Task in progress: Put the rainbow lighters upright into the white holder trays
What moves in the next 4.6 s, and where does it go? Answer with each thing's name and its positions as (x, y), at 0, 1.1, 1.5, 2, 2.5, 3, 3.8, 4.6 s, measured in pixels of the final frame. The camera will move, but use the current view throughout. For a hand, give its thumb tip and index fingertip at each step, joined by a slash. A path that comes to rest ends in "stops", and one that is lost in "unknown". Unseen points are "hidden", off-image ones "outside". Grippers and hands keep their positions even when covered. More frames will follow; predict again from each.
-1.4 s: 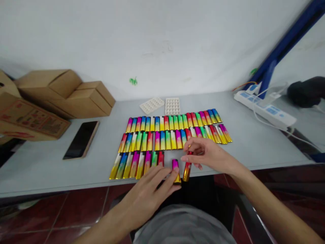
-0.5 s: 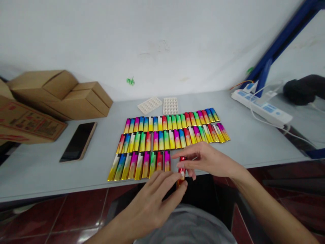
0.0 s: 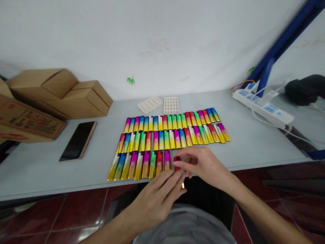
red and gold lighter: (179, 169) (171, 162) (172, 162) (174, 165) (185, 138) (147, 94) (140, 106) (142, 112)
left hand: (180, 192)/(187, 181) (170, 179)/(178, 170) (165, 168)/(171, 161) (146, 164)/(151, 164) (159, 135)/(170, 152) (151, 89)/(155, 93) (148, 102)/(142, 116) (149, 108)/(141, 119)
right hand: (174, 165)/(175, 161) (215, 122)/(212, 120) (208, 111)/(208, 111) (176, 180)/(171, 165) (190, 149)/(187, 135) (175, 99)/(167, 97) (181, 107)/(179, 104) (185, 108)/(184, 98)

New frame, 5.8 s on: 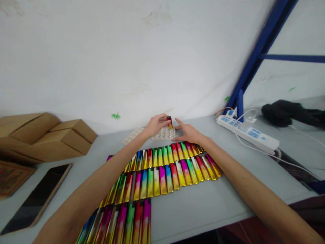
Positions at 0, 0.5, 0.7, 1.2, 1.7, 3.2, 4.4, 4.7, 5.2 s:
magenta and gold lighter: (147, 221) (147, 221) (147, 221) (147, 221) (152, 234) (127, 144) (148, 138) (166, 125) (171, 126)
left hand: (172, 122)/(171, 119) (174, 125)/(173, 124) (175, 125)/(173, 124) (138, 214)/(146, 197) outside/(161, 241) (131, 142)/(130, 151) (151, 140)/(152, 138) (170, 126)/(169, 124) (174, 127)/(171, 124)

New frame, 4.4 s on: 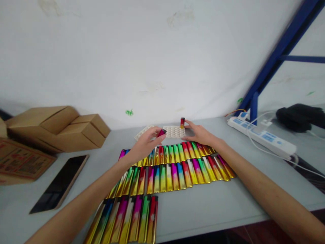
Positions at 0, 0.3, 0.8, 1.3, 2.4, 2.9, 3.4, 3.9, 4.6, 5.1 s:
magenta and gold lighter: (161, 134) (177, 123) (182, 124) stops
red and gold lighter: (152, 218) (152, 218) (152, 218) (152, 218) (166, 225) (159, 180) (147, 134) (138, 138) (139, 144) (141, 141)
left hand: (166, 136)/(165, 135) (182, 124)/(181, 122) (186, 125)/(182, 123) (184, 129)/(179, 126) (160, 238)/(167, 223) (152, 184)/(156, 181) (153, 142)/(155, 135) (149, 135)/(138, 146) (148, 141)/(138, 153) (151, 138)/(144, 148)

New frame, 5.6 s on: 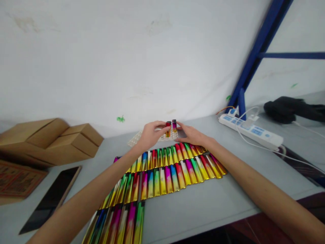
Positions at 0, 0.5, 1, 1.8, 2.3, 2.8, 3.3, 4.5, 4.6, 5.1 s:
red and gold lighter: (168, 129) (175, 127) stops
green and gold lighter: (139, 223) (139, 223) (139, 223) (139, 223) (144, 218) (157, 223) (140, 158) (138, 150) (138, 148) (169, 133)
left hand: (170, 128)/(169, 127) (176, 128)/(174, 124) (176, 129)/(174, 128) (135, 223)/(135, 201) (145, 227)/(147, 207) (158, 225)/(162, 217) (146, 161)/(149, 159) (146, 147)/(135, 157) (146, 146)/(142, 153) (174, 133)/(173, 130)

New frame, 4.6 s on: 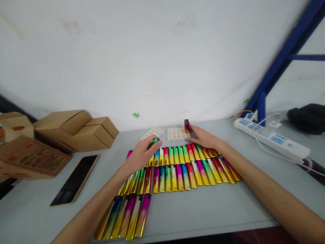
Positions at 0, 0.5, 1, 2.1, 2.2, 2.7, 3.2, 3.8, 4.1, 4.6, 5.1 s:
green and gold lighter: (153, 143) (183, 132) (188, 128) stops
magenta and gold lighter: (143, 216) (143, 216) (143, 216) (143, 216) (143, 216) (148, 206) (155, 182) (148, 140) (148, 147) (152, 149) (156, 147)
left hand: (161, 142)/(156, 149) (188, 132)/(187, 129) (190, 130)/(189, 126) (164, 170)/(159, 175) (154, 184)/(150, 191) (149, 207)/(146, 211) (158, 184)/(158, 185) (157, 136)/(148, 147) (157, 144)/(148, 153) (159, 146)/(152, 155) (163, 146)/(155, 155)

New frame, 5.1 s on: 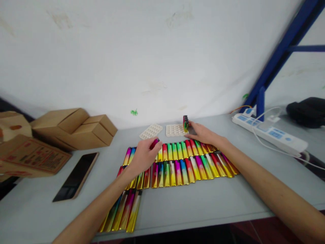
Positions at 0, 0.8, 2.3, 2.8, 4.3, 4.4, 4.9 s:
magenta and gold lighter: (154, 144) (176, 128) (186, 127) stops
silver and gold lighter: (134, 211) (134, 211) (134, 211) (134, 211) (134, 211) (134, 211) (142, 201)
left hand: (161, 142)/(153, 151) (181, 132)/(179, 129) (189, 132)/(183, 128) (191, 132)/(183, 128) (134, 200)/(124, 214) (136, 208)/(129, 216) (145, 198)/(138, 208)

